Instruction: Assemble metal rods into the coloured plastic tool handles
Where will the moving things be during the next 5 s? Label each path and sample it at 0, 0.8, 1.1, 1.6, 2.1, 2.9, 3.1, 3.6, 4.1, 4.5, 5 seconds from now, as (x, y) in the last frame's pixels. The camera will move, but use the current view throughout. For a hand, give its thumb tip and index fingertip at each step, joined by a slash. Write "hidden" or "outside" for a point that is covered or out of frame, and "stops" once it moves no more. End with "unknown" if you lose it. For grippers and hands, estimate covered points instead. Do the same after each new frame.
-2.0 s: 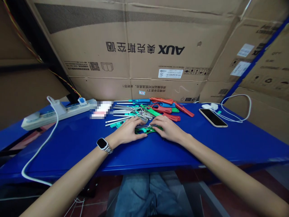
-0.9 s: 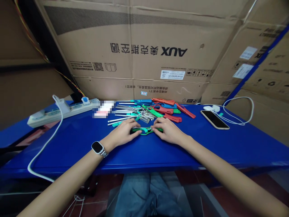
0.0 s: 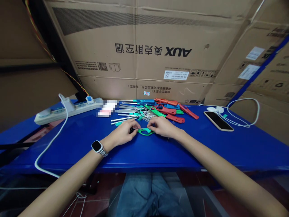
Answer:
green handle shell with inner mechanism: (147, 131) (147, 131) (146, 132) (146, 131) (144, 134) (142, 131) (142, 130) (142, 129) (141, 128) (142, 129) (140, 131)
silver metal rod: hidden hidden hidden hidden (126, 137) (123, 132) (120, 131) (114, 129) stops
left hand: (138, 130)/(140, 130) (138, 128)/(138, 130) (138, 127)/(138, 130) (137, 131)/(139, 133) (130, 137)/(132, 130) (127, 132)/(131, 131) (126, 132)/(132, 130) (127, 128)/(133, 125) (125, 129)/(134, 125) stops
right hand: (149, 128)/(147, 129) (149, 128)/(147, 130) (150, 128)/(148, 130) (150, 128)/(148, 130) (140, 131)/(139, 132) (138, 135)/(139, 130) (138, 132)/(137, 129) (139, 131)/(136, 123) (139, 128)/(137, 126) (139, 131)/(138, 128) (136, 133)/(136, 132)

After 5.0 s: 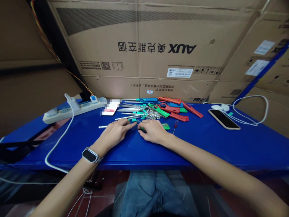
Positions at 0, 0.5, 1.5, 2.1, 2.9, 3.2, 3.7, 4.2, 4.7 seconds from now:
silver metal rod: (116, 127) (118, 127) (118, 127) (119, 128) (119, 128) (119, 128) (122, 129) stops
left hand: (127, 128)/(137, 124) (129, 130)/(139, 128) (129, 131)/(139, 130) (131, 130)/(138, 125) (129, 131)/(140, 130) (128, 131)/(139, 129) (135, 131)/(140, 126) (135, 131)/(141, 127) (135, 132)/(141, 130)

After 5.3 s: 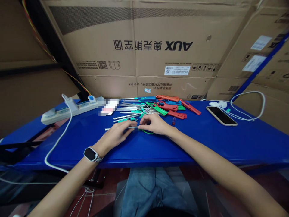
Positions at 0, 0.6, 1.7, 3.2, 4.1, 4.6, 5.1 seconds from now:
silver metal rod: (123, 128) (123, 129) (122, 128) (136, 134) (132, 134) stops
left hand: (135, 129)/(137, 126) (135, 130)/(138, 128) (135, 130)/(137, 130) (137, 136)/(143, 133) (134, 134)/(139, 134) stops
right hand: (137, 129)/(140, 127) (139, 132)/(140, 130) (137, 133)/(139, 132) (146, 136)/(144, 132) (143, 134)/(140, 135) stops

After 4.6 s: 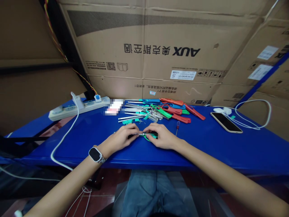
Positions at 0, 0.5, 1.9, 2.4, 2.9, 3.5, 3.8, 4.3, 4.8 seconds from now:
green handle shell with inner mechanism: (150, 136) (150, 136) (153, 137) (157, 136) (157, 137) (157, 137) (158, 137) (161, 137) (162, 138)
silver metal rod: (137, 134) (137, 135) (138, 134) (140, 133) (126, 132) (123, 134) (121, 136) (124, 134) (125, 132)
left hand: (139, 135)/(144, 136) (139, 134)/(144, 135) (142, 135)/(142, 137) (147, 135)/(149, 132) (151, 133)/(153, 135) (151, 135)/(152, 136) (151, 138)/(153, 137) (152, 142)/(153, 137) (152, 141)/(153, 137)
right hand: (147, 135)/(143, 134) (146, 135)/(144, 135) (155, 132)/(148, 127) (158, 139)/(154, 135) (157, 135)/(157, 138) (159, 134)/(157, 136) (158, 134)/(158, 136) (166, 136)/(163, 137) (166, 135)/(162, 136)

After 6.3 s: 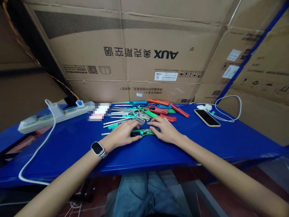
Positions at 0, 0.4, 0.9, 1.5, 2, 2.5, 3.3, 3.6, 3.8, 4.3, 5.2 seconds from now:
green handle shell with inner mechanism: (146, 132) (145, 133) (145, 133) (145, 133) (145, 133) (144, 134) (144, 134) (142, 134) (142, 134) (137, 124) (120, 118)
silver metal rod: (109, 134) (122, 132) (122, 132) (122, 132) (122, 132) (116, 134) (107, 136) (108, 130) (108, 125) (121, 95) (138, 101)
green handle cover half: (151, 114) (149, 112) (143, 109) (145, 120) (144, 130) (145, 131) (146, 131) (145, 132) (144, 131) (139, 124) (122, 117)
left hand: (142, 137)/(142, 128) (139, 118)/(139, 118) (134, 118)/(134, 119) (133, 118)/(134, 116) (129, 119)/(129, 122) (135, 129)/(134, 127) (143, 138)/(139, 133) (140, 134)/(139, 131) (138, 131)/(138, 130) (131, 112)/(129, 114) (130, 116)/(133, 114)
right hand: (150, 127)/(146, 124) (150, 114)/(150, 112) (152, 110)/(151, 114) (146, 121)/(148, 116) (148, 133)/(146, 127) (148, 134)/(147, 130) (147, 134)/(146, 130) (145, 136)/(147, 132) (145, 137)/(149, 133) (135, 125)/(137, 129) (132, 120)/(135, 120)

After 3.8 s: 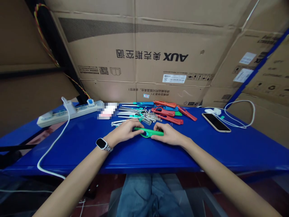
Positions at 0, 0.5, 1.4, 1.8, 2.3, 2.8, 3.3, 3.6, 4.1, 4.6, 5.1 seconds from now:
green handle shell with inner mechanism: (149, 134) (146, 124) (129, 118) (125, 118) (127, 120) (129, 122) (132, 124) (136, 126) (136, 127) (140, 119) (142, 119)
silver metal rod: (117, 124) (131, 95) (147, 101) (139, 108) (145, 111) (148, 115) (156, 115) (159, 118) (160, 119) (169, 104) (168, 100)
green handle cover half: (151, 132) (147, 124) (131, 117) (126, 117) (129, 119) (130, 122) (133, 124) (137, 126) (137, 126) (141, 118) (143, 118)
small teal collar ring: hidden hidden hidden hidden (151, 115) (159, 111) (146, 119) (148, 117) (151, 115) (154, 112) (157, 110)
left hand: (145, 131)/(145, 131) (139, 112)/(137, 114) (138, 116)/(141, 114) (130, 117)/(130, 119) (135, 118)/(135, 118) (137, 122)/(139, 120) (142, 123)/(143, 123) (140, 127)/(142, 106) (140, 127)/(145, 110) (142, 122)/(137, 129) (144, 121)/(139, 128)
right hand: (152, 138)/(156, 134) (143, 126)/(145, 129) (139, 120)/(142, 120) (139, 122)/(140, 120) (150, 116)/(153, 116) (159, 109)/(161, 110) (147, 118)/(149, 119) (139, 125)/(145, 124) (138, 126)/(143, 125) (152, 110)/(154, 115) (153, 110)/(150, 116)

